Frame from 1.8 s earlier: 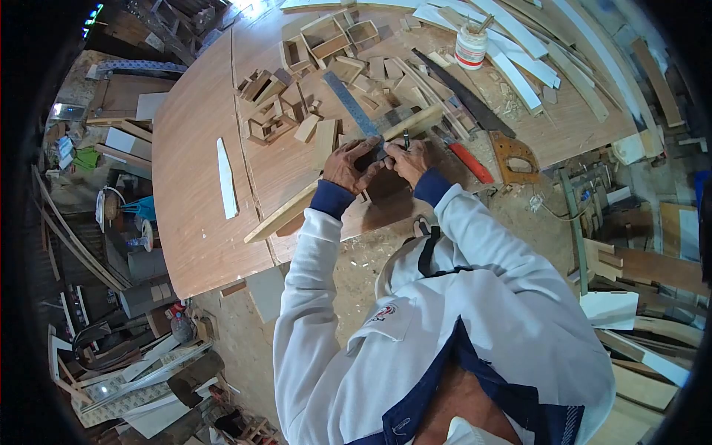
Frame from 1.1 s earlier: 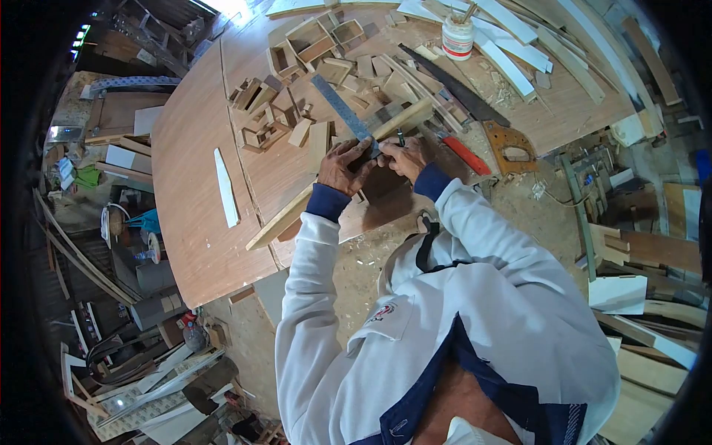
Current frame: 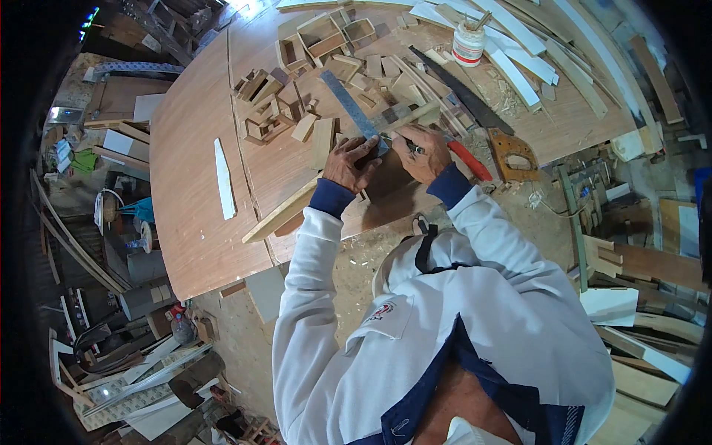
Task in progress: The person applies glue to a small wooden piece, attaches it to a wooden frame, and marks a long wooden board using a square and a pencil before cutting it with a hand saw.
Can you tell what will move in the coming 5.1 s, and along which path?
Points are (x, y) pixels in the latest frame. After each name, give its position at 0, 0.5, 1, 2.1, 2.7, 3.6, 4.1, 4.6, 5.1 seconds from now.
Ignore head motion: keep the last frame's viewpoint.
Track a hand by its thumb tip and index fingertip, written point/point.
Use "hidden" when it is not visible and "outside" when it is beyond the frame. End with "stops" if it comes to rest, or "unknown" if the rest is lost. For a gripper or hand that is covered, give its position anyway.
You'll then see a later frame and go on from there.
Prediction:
long pale wooden board: (332, 175) (331, 174) (332, 173) (343, 161) (360, 181) (360, 180) (362, 176) stops
metal try square: (355, 112) (355, 113) (355, 113) (440, 92) (436, 111) (380, 132) stops
dark marking pencil: (407, 144) (407, 141) (417, 137) (480, 142) (487, 165) (424, 161) (421, 161) (413, 156) (417, 160)
left hand: (378, 164)/(376, 138) (378, 163)/(374, 138) (377, 161)/(375, 137) (360, 157)/(357, 141) (392, 191)/(375, 159) (398, 174)/(379, 143) (404, 185)/(390, 145) stops
right hand: (397, 136)/(398, 133) (396, 135)/(396, 132) (402, 137)/(409, 146) (467, 135)/(461, 147) (470, 155)/(465, 169) (408, 163)/(417, 178) (409, 163)/(412, 183) (405, 181)/(408, 181) (407, 167)/(409, 178)

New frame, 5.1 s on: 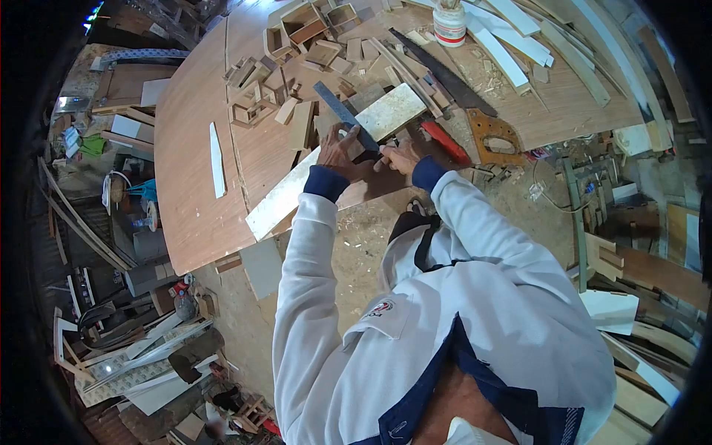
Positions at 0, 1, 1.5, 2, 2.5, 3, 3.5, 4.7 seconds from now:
dark marking pencil: (393, 141) (395, 142) (399, 141) (405, 144) (403, 161) (396, 158) (384, 153) (384, 151)
right hand: (380, 149)/(385, 159) (377, 149)/(381, 157) (380, 149)/(376, 164) (387, 151)/(387, 164) (389, 166)/(394, 163) (387, 155)/(394, 153) (364, 157)/(376, 151) (364, 151)/(380, 151)

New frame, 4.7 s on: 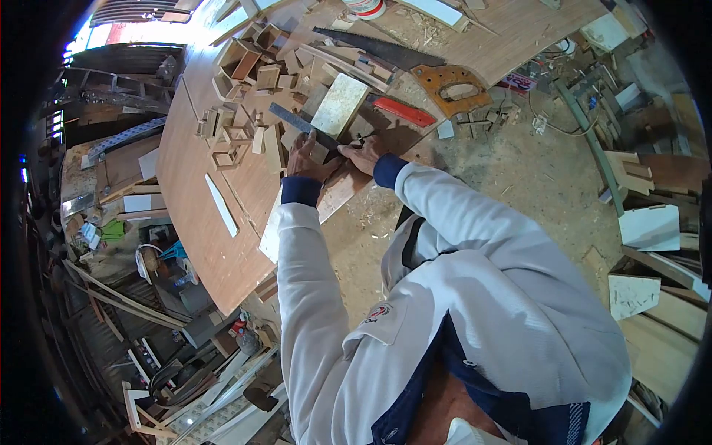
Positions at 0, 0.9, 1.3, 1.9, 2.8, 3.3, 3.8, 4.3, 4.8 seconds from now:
long pale wooden board: (309, 159) (302, 171) stops
dark marking pencil: (357, 141) (330, 114) (326, 116) (323, 119) (323, 112) (325, 117) (323, 119) (323, 120) (372, 128)
right hand: (336, 149)/(356, 142) (319, 117)/(318, 119) (318, 118)/(319, 115) (313, 125)/(314, 118) (314, 119)/(316, 114) (316, 123)/(320, 119) (314, 126)/(315, 119) (313, 125)/(317, 121) (355, 129)/(356, 123)

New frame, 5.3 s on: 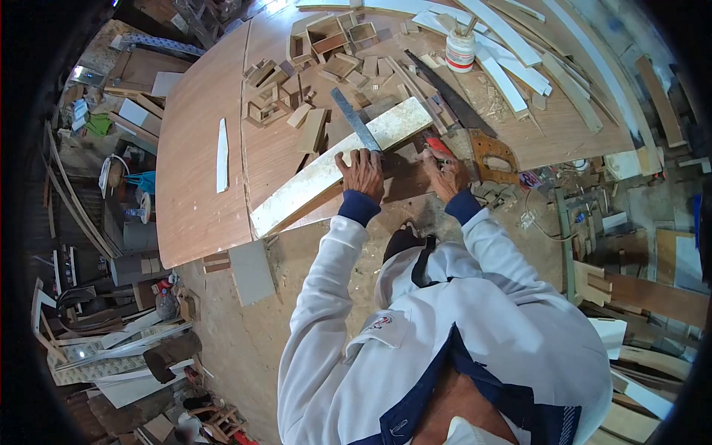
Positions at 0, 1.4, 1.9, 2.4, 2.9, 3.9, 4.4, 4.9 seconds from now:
long pale wooden board: (339, 161) (342, 151) (350, 151) (350, 153) (349, 153) (342, 156) stops
metal try square: (357, 121) (485, 82) (522, 104) (512, 92) (506, 96) stops
dark marking pencil: (438, 160) (519, 131) (542, 124) (537, 113) (506, 102) (498, 115) stops
small dark sanding block: hidden (444, 112) (444, 112) (444, 112) (444, 112) (441, 108) (475, 107) (474, 113)
bunch of thin wooden strips: (416, 92) (416, 92) (416, 92) (416, 92) (416, 92) (412, 86) (426, 84) (432, 75)
left hand: (372, 167)/(374, 155) (387, 170)/(380, 137) (361, 180)/(346, 147) (361, 177)/(341, 142) (358, 178)/(343, 139) (353, 173)/(351, 142) (352, 170)/(351, 143) (357, 170)/(360, 141)
right hand: (425, 152)/(422, 159) (509, 122)/(514, 127) (531, 121)/(539, 129) (527, 115)/(535, 112) (504, 105)/(506, 108) (437, 132)/(443, 108) (459, 116)/(476, 100) (465, 119)/(472, 104)

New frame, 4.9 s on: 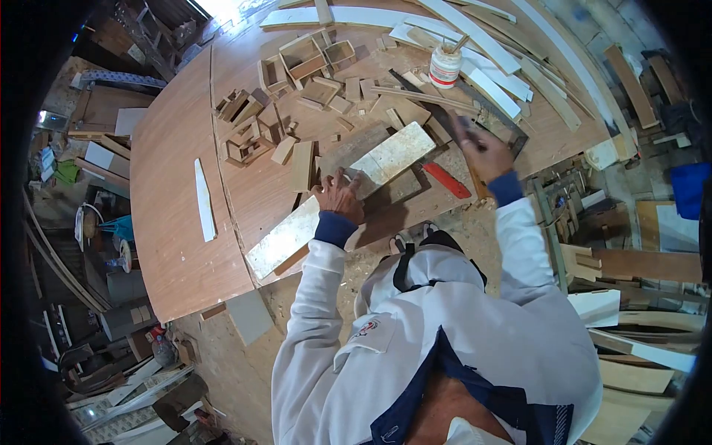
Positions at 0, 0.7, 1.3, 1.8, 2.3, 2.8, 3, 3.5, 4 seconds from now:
small dark sanding block: (472, 137) (410, 122) (410, 120) (394, 153) (394, 152) (423, 134) (423, 123) (428, 133) (425, 143)
left hand: (359, 206)/(359, 175) (366, 200)/(367, 171) (367, 201)/(368, 172) (365, 201)/(367, 171) (366, 200)/(368, 171) (367, 200)/(368, 172) (366, 202)/(367, 173) (366, 202)/(367, 172) (367, 197)/(357, 158)
right hand: (465, 144)/(469, 127) (415, 142)/(414, 130) (413, 139)/(413, 121) (400, 177)/(397, 162) (410, 169)/(409, 153) (423, 155)/(426, 141) (422, 143)/(424, 129) (426, 155)/(428, 141) (424, 166)/(426, 153)

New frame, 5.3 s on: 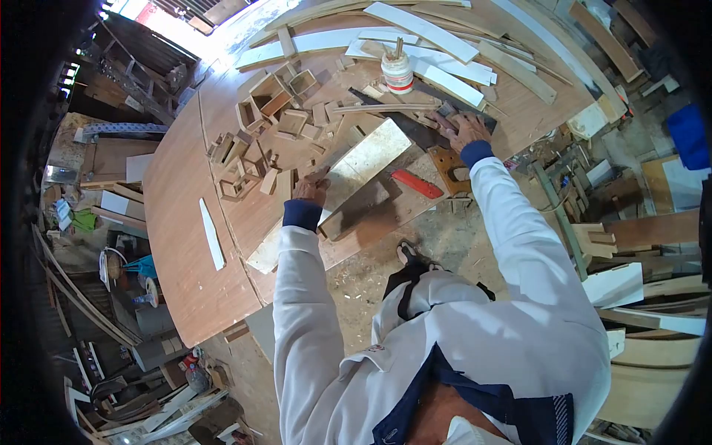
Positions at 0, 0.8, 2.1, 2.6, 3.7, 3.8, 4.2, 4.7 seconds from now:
hand saw with wooden handle: (422, 136) (424, 137) (430, 146) (464, 188) (503, 193) (501, 193) (481, 189) (455, 195)
red utility knife: (416, 184) (416, 184) (416, 184) (416, 184) hidden hidden (405, 135) (412, 152)
left hand: (327, 181)/(328, 165) (354, 195)/(336, 163) (352, 198)/(334, 169) (346, 186)/(327, 166) (407, 152)/(392, 144) (413, 145)/(400, 135) (408, 150)/(389, 129) (343, 180)/(318, 159)
right hand: (450, 132)/(454, 118) (468, 196)/(459, 178) (469, 184)/(473, 179) (499, 236)/(506, 244) (528, 263)/(534, 272) (526, 262)/(531, 271) (513, 255)/(519, 261) (493, 248)/(501, 254)

